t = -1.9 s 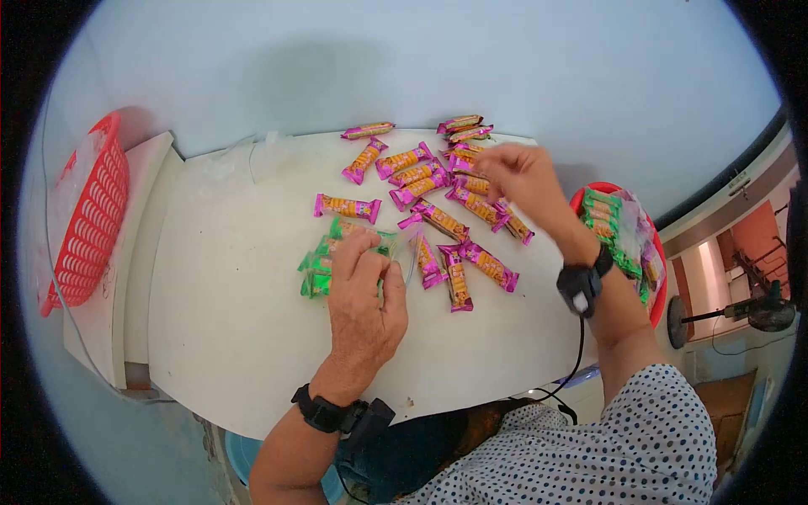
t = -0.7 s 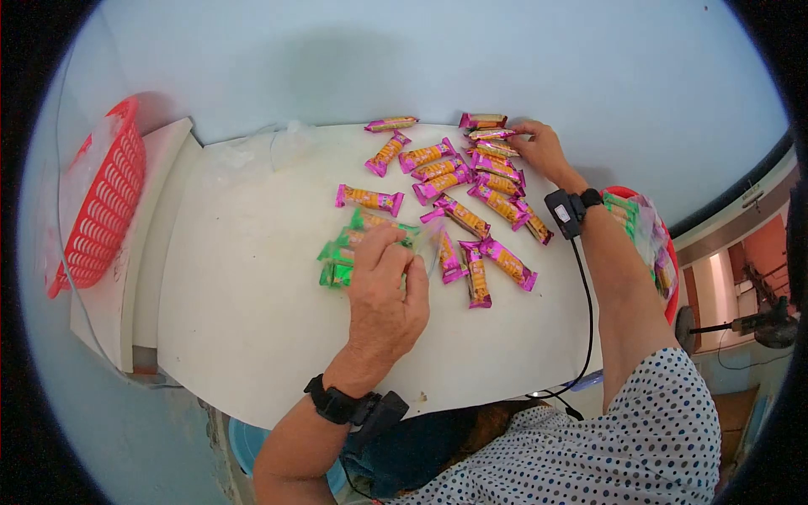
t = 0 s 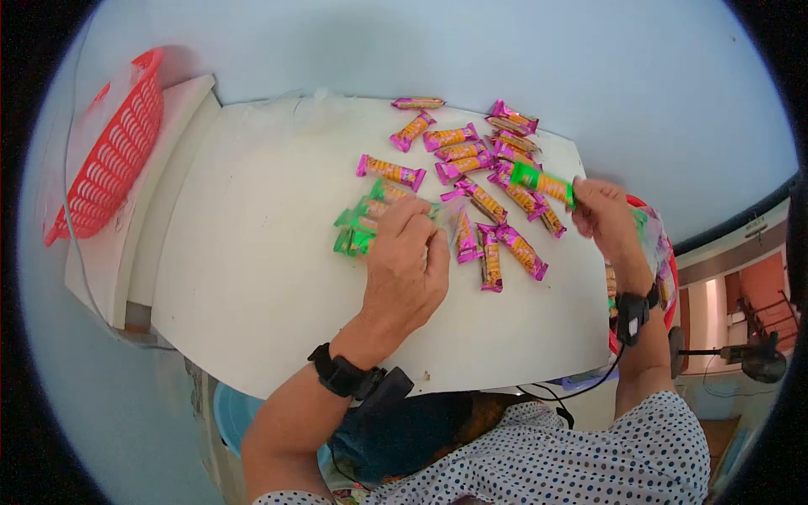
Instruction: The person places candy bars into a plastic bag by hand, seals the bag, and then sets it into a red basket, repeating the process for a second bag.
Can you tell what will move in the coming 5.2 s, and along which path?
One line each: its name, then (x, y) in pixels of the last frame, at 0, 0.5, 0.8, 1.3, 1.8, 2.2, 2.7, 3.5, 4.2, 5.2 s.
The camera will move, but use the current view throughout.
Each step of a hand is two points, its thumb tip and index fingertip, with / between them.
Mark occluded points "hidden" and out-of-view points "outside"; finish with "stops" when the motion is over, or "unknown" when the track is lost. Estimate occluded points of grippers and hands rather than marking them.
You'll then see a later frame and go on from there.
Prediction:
clear zip bag of green candy bars: (386, 222) (381, 224) (381, 224) (382, 222) (401, 219) (410, 217) (407, 218) (405, 219) (434, 230) (428, 374)
green candy bar: (543, 183) (460, 231) (375, 242) hidden hidden hidden hidden hidden hidden hidden
left hand: (437, 234)/(433, 233) (442, 238)/(436, 228) (443, 240)/(437, 231) (446, 240)/(440, 229) (442, 234)/(438, 234) (438, 232)/(434, 235) (437, 238)/(436, 237) (450, 253)/(450, 250) (442, 280)/(442, 260) (357, 418)/(354, 413)
right hand: (576, 176)/(576, 208) (489, 214)/(502, 246) (450, 220)/(459, 247) (430, 237)/(441, 254) (554, 165)/(551, 157) (511, 191)/(504, 164) (524, 178)/(518, 164) (480, 229)/(470, 189) (484, 228)/(482, 219) (493, 320)/(489, 312)

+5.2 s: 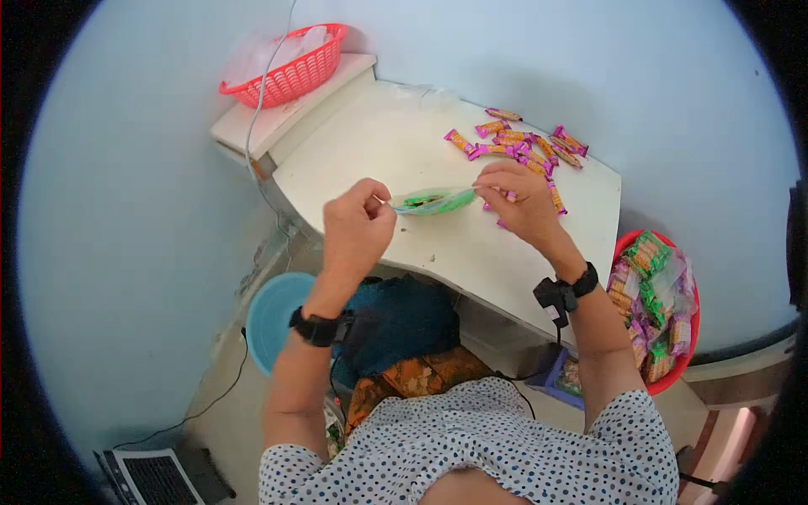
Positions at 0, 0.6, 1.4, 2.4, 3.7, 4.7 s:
clear zip bag of green candy bars: (433, 201) (420, 308) (418, 384) (440, 390) (451, 414) (453, 410)
left hand: (383, 207)/(383, 202) (378, 334)/(363, 291) (380, 380)/(388, 372) (406, 392)/(390, 372) (435, 411)/(430, 408) (435, 405)/(432, 401)
right hand: (482, 193)/(480, 185) (451, 258)/(441, 265) (458, 341)/(449, 348) (474, 358)/(467, 364) (467, 396)/(466, 393) (469, 408)/(469, 396)

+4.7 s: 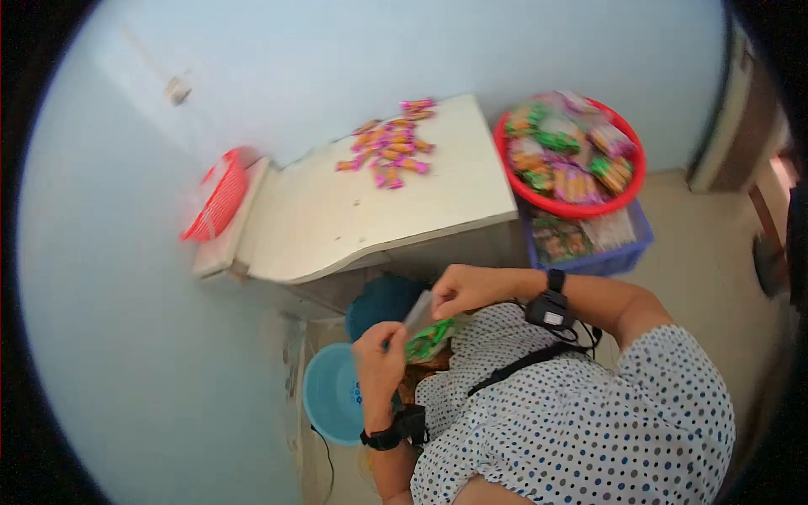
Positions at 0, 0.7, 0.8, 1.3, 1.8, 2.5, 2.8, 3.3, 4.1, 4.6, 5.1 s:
clear zip bag of green candy bars: (428, 332) (506, 192) (531, 162) (552, 162) (549, 162) (554, 157) stops
left hand: (401, 331)/(399, 330) (397, 316)/(397, 310) (400, 315)/(399, 309) (399, 318)/(399, 315) (400, 320)/(400, 317) (340, 273)/(340, 271) (319, 251)/(318, 248) (309, 195)/(302, 192) (323, 164)/(323, 168) (292, 171)/(305, 164) (305, 175)/(314, 170)
right hand: (438, 321)/(442, 316) (522, 166)/(516, 172) (550, 145)/(542, 145) (571, 162)/(576, 152) (553, 171)/(553, 157) (364, 195)/(364, 185) (341, 212)/(338, 199) (342, 221)/(341, 215) (340, 221)/(338, 216) (340, 220)/(337, 214) (327, 178)/(331, 181)

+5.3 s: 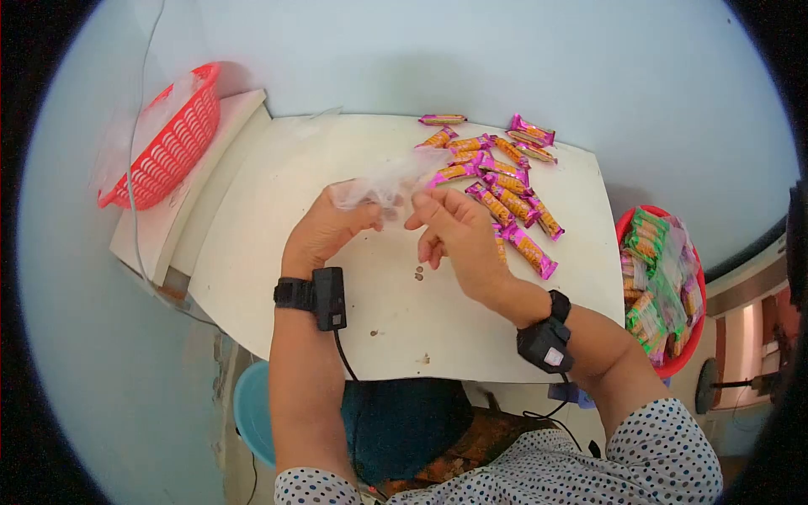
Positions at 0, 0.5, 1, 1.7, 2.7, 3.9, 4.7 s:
clear zip bag: (389, 181) (407, 184) (399, 194) (389, 207) (407, 191) (396, 188) (417, 170)
left hand: (380, 209)/(388, 190) (355, 181)/(391, 172) (361, 179)/(390, 183) (353, 163)/(365, 178) (372, 172)/(373, 166) (336, 156)/(351, 153) (330, 154)/(341, 184)
right hand: (416, 199)/(414, 212) (424, 206)/(432, 213) (428, 211)/(442, 211) (414, 216)/(404, 208) (425, 208)/(429, 156) (435, 185)/(413, 168) (448, 173)/(456, 127)

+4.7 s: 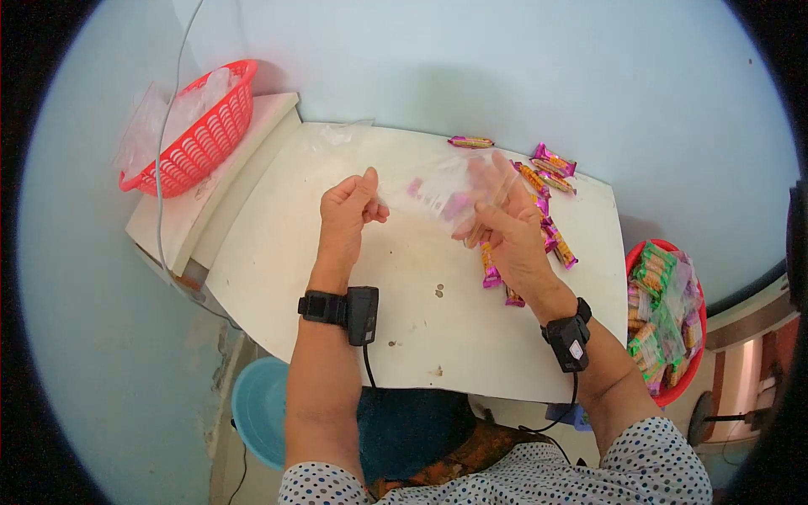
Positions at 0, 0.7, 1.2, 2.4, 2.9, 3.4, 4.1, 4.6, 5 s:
clear zip bag: (448, 193) (425, 222) (402, 224) (387, 222) (384, 222) (394, 222) (414, 209) (411, 220) (409, 219)
pink and orange candy bar: (481, 196) (481, 196) (481, 196) (472, 196) (473, 174) (463, 199) (444, 220) (397, 237) (395, 236)
left hand: (367, 170)/(374, 199) (381, 187)/(399, 208) (360, 189)/(362, 189) (424, 245)/(413, 249) (424, 239)/(409, 243) (419, 231)/(412, 235) (430, 216)/(424, 222) (438, 223)/(434, 226) (432, 222)/(425, 228)
right hand: (479, 201)/(489, 156) (462, 237)/(463, 170) (450, 249)/(447, 189) (497, 204)/(488, 195) (486, 188)/(486, 176) (473, 203)/(474, 198) (452, 223)/(450, 220) (437, 248)/(435, 243) (461, 201)/(458, 197)

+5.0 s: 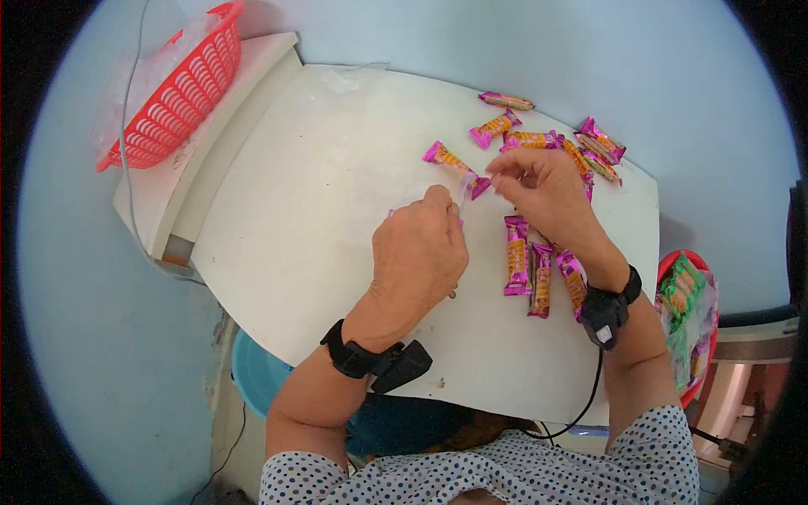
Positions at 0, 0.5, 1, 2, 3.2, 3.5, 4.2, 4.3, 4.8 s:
pink and orange candy bar: (456, 168) (463, 166) (504, 166) (461, 210) (426, 188) (416, 182) (438, 191) stops
pink and orange candy bar: (516, 255) (516, 255) (516, 255) (516, 255) (479, 198) (468, 201) (439, 208) (438, 209) (423, 209)
pink and orange candy bar: (548, 226) (548, 226) (548, 226) hidden hidden hidden (527, 212) (525, 211) (482, 235)
left hand: (452, 209)/(443, 215) (470, 229)/(449, 225) (442, 209)/(436, 210) (452, 210)/(448, 206) (455, 209)/(451, 208) (463, 217)/(460, 213) (466, 249)/(447, 246) (462, 245)/(446, 246) (455, 231)/(444, 238)
right hand: (493, 184)/(489, 176) (484, 190)/(489, 182) (538, 185)/(539, 184) (492, 200)/(480, 195) (482, 201)/(501, 210) (474, 202)/(481, 204) (544, 219)/(553, 210) (541, 217)/(548, 206) (500, 240)/(503, 228)

